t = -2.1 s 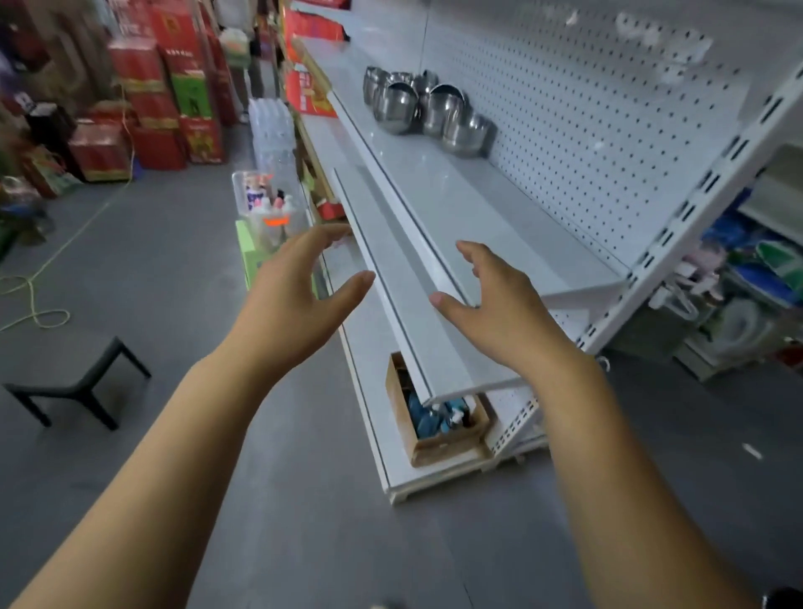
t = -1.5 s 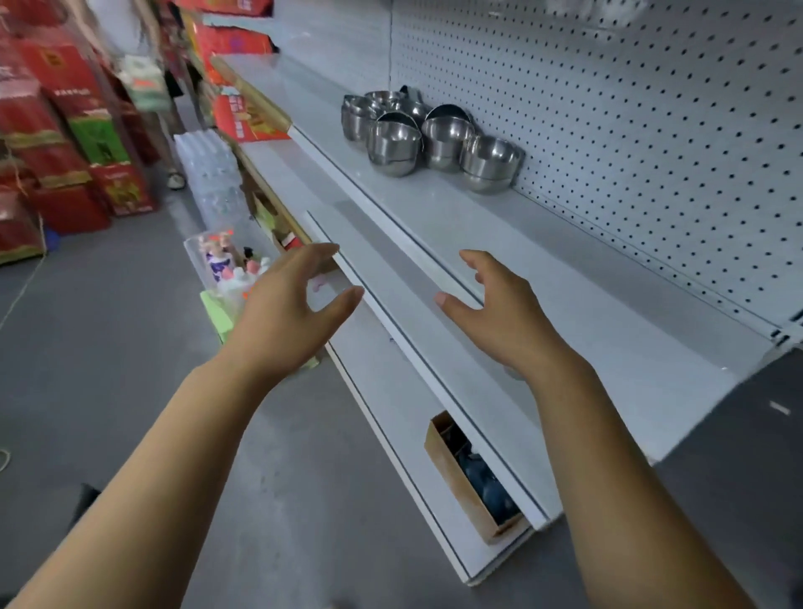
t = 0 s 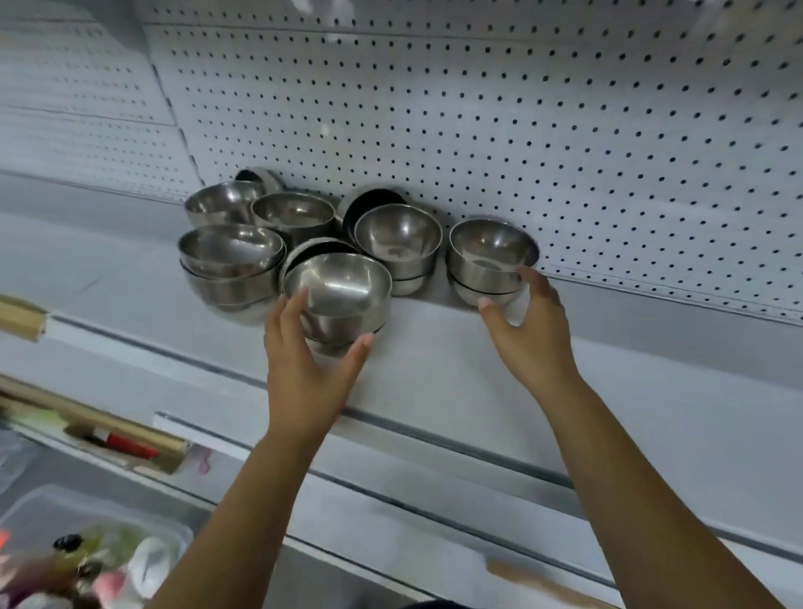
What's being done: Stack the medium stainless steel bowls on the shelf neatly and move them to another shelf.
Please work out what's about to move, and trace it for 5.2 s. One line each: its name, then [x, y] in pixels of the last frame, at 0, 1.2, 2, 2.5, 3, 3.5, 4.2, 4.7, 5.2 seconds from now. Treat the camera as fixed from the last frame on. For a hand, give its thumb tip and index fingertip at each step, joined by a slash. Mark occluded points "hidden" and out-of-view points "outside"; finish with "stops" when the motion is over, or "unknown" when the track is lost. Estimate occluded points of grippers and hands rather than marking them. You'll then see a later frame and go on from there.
medium stainless steel bowl: [336, 296] [459, 343] [468, 333] [469, 353] [471, 374] [473, 370] [476, 375] [492, 376] [488, 372]
medium stainless steel bowl: [492, 252] [492, 252] [492, 251] [479, 289] [470, 314] [469, 317] [470, 318] [488, 319] [489, 317]
small stainless steel bowl: [336, 342] [336, 342] [336, 342] [336, 342] [336, 342] [336, 342] [357, 320] [390, 334] [422, 332]
left hand: [367, 338]/[307, 292] [453, 402]/[429, 346] [470, 388]/[423, 317] [454, 367]/[405, 306] [442, 360]/[408, 318] [358, 364]/[326, 356] [373, 352]/[329, 325] [396, 366]/[355, 337] [386, 274]/[363, 254]
right hand: [485, 301]/[514, 270] [558, 306]/[560, 297] [487, 279]/[508, 274] [502, 330]/[517, 305] [493, 352]/[507, 294] [477, 386]/[515, 294] [482, 387]/[516, 297] [500, 391]/[537, 302] [499, 388]/[536, 299]

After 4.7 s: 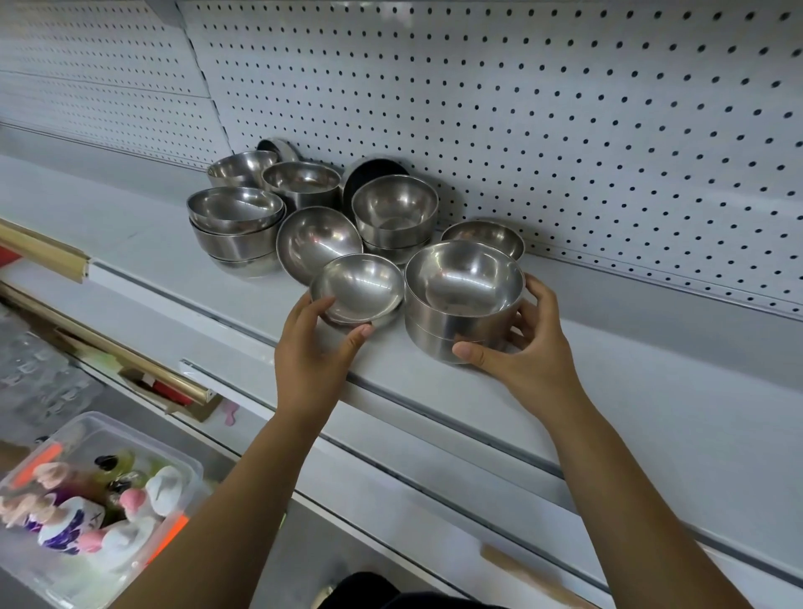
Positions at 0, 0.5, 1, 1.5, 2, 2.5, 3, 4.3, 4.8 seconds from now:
medium stainless steel bowl: [463, 289] [466, 286] [464, 287] [463, 287] [464, 310] [464, 317] [463, 310] hidden hidden
medium stainless steel bowl: [394, 210] [394, 210] [395, 208] [414, 195] [466, 240] [468, 259] [472, 259] hidden hidden
left hand: [367, 326]/[334, 296] [365, 236]/[348, 217] [398, 236]/[396, 233] [401, 195]/[406, 193] [443, 269]/[444, 271] [464, 290]/[433, 229] [474, 299]/[445, 233] unknown

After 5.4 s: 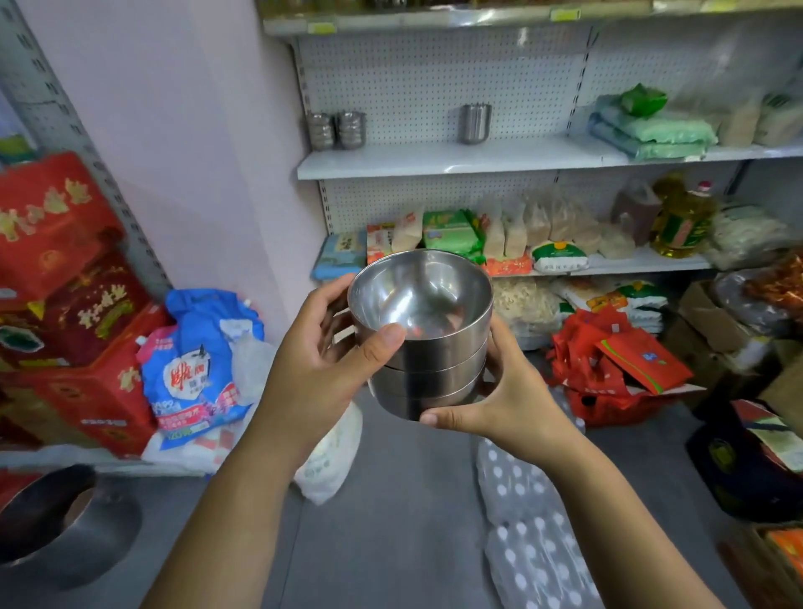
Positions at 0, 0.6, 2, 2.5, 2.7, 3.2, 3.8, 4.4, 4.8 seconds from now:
medium stainless steel bowl: [424, 398] [446, 240] [501, 143] [516, 137] [513, 139] [510, 136] stops
medium stainless steel bowl: [423, 373] [446, 228] [505, 137] [518, 131] [515, 133] [511, 129] stops
medium stainless steel bowl: [420, 309] [443, 208] [518, 135] [520, 128] [515, 129] [510, 125] [508, 121] stops
left hand: [397, 329]/[370, 271] [437, 186]/[419, 163] [496, 114]/[498, 110] [508, 116]/[510, 110] [504, 120]/[506, 116] [499, 120]/[502, 111] [497, 116]/[499, 107] [468, 137]/[461, 127] [407, 164]/[394, 154]
right hand: [422, 415]/[461, 301] [445, 247]/[466, 198] [498, 151]/[526, 129] [512, 143]/[533, 123] [510, 142]/[529, 123] [504, 138]/[523, 123] [503, 136]/[524, 121] [489, 144]/[499, 134] [428, 155]/[424, 142]

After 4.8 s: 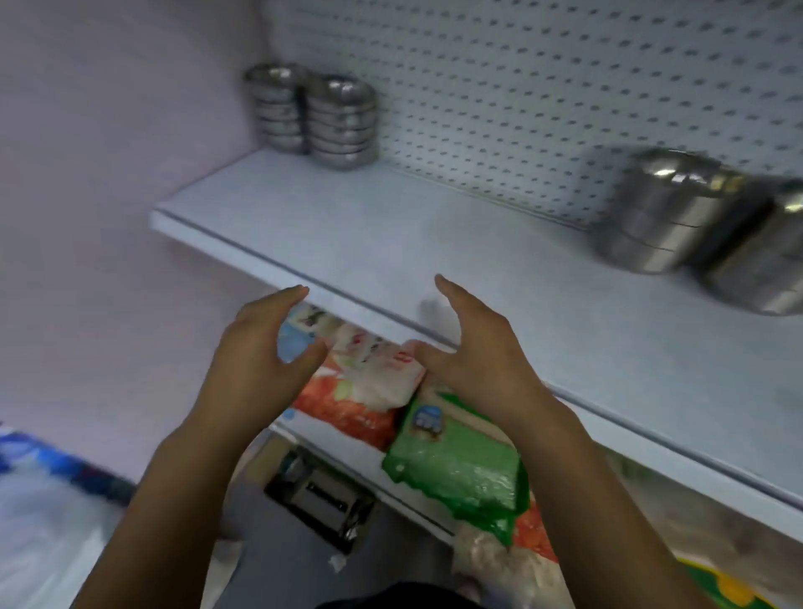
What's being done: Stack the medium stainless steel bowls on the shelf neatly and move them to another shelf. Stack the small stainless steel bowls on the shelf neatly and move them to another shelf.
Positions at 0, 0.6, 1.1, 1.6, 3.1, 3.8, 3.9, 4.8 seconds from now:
left hand: [315, 348]/[295, 294] outside unknown
right hand: [396, 341]/[426, 272] outside outside unknown

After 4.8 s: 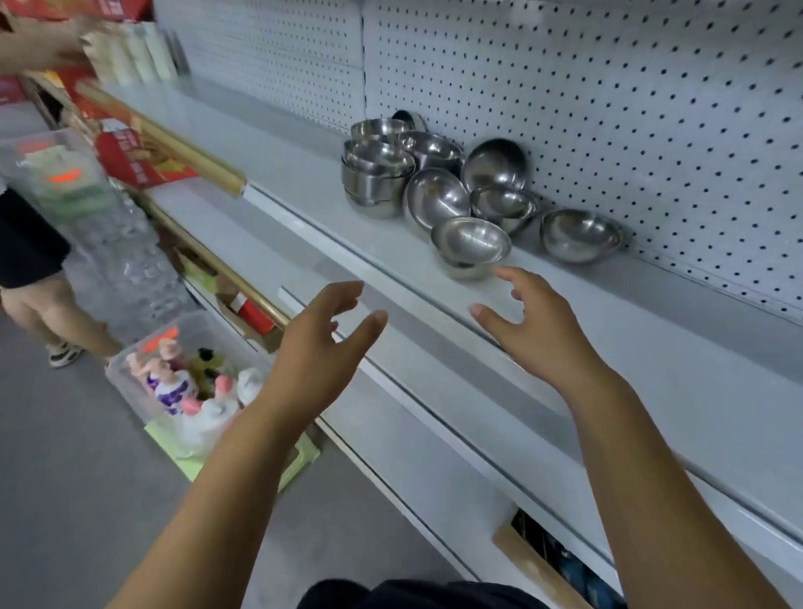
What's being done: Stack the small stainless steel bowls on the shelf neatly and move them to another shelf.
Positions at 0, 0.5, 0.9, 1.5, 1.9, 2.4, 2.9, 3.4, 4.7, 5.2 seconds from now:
small stainless steel bowl: [470, 246] [467, 246] [492, 257] [495, 255] [501, 264] [480, 270] [472, 272] [482, 269] [497, 272] [501, 282]
small stainless steel bowl: [437, 201] [437, 201] [432, 199] [441, 213] [457, 208] [494, 232] [493, 240] [494, 236] [500, 257] [504, 269]
small stainless steel bowl: [580, 235] [580, 235] [580, 235] [580, 235] [580, 235] [580, 235] [580, 235] [578, 235] [508, 230] [512, 240]
left hand: [384, 312]/[366, 280] [409, 221]/[409, 197] [421, 223]/[420, 196] [421, 245]/[425, 214] [423, 228]/[432, 193] [456, 240]/[474, 199] [453, 247]/[471, 214] [494, 267]/[485, 199] [499, 251]/[484, 210] [484, 231]/[487, 215]
right hand: [473, 302]/[495, 262] [462, 267]/[480, 250] [473, 280]/[495, 269] [458, 270]/[549, 237] [457, 273]/[550, 238] [466, 263]/[537, 231] [476, 253]/[533, 230] [570, 239]/[605, 236] [512, 246]/[536, 213] [495, 282]/[549, 218]

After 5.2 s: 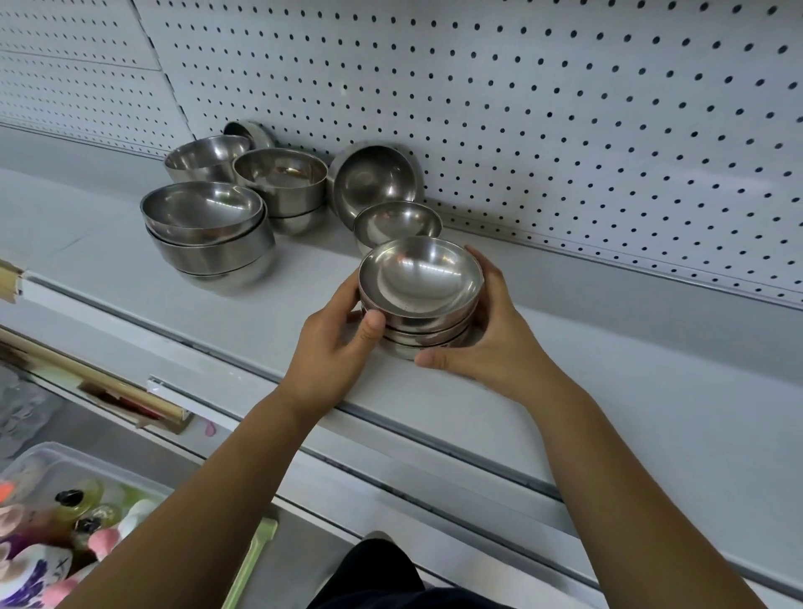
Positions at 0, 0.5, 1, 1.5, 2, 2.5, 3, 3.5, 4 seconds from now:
small stainless steel bowl: [423, 348] [507, 303] [501, 301] [492, 300] [489, 304] [488, 307] [484, 300] stops
small stainless steel bowl: [422, 333] [510, 289] [504, 288] [495, 287] [492, 292] stops
small stainless steel bowl: [420, 283] [516, 249] [512, 247] [504, 248] [501, 264] [492, 275] stops
small stainless steel bowl: [397, 225] [397, 225] [396, 231] [391, 210] [487, 206] [496, 231] stops
medium stainless steel bowl: [376, 182] [376, 182] [376, 182] [376, 182] [376, 182] [376, 182] [376, 182] [372, 192] [373, 199]
left hand: [381, 301]/[379, 264] [376, 238]/[371, 218] [408, 261]/[376, 235] [387, 247]/[371, 231] [470, 244]/[450, 208] [469, 259]/[448, 214] [377, 227]/[355, 210] [369, 236]/[354, 211] [344, 221]/[329, 206]
right hand: [416, 366]/[459, 250] [484, 315]/[557, 237] [478, 314]/[553, 237] [476, 316]/[546, 238] [475, 319]/[539, 240] [473, 317]/[539, 237] stops

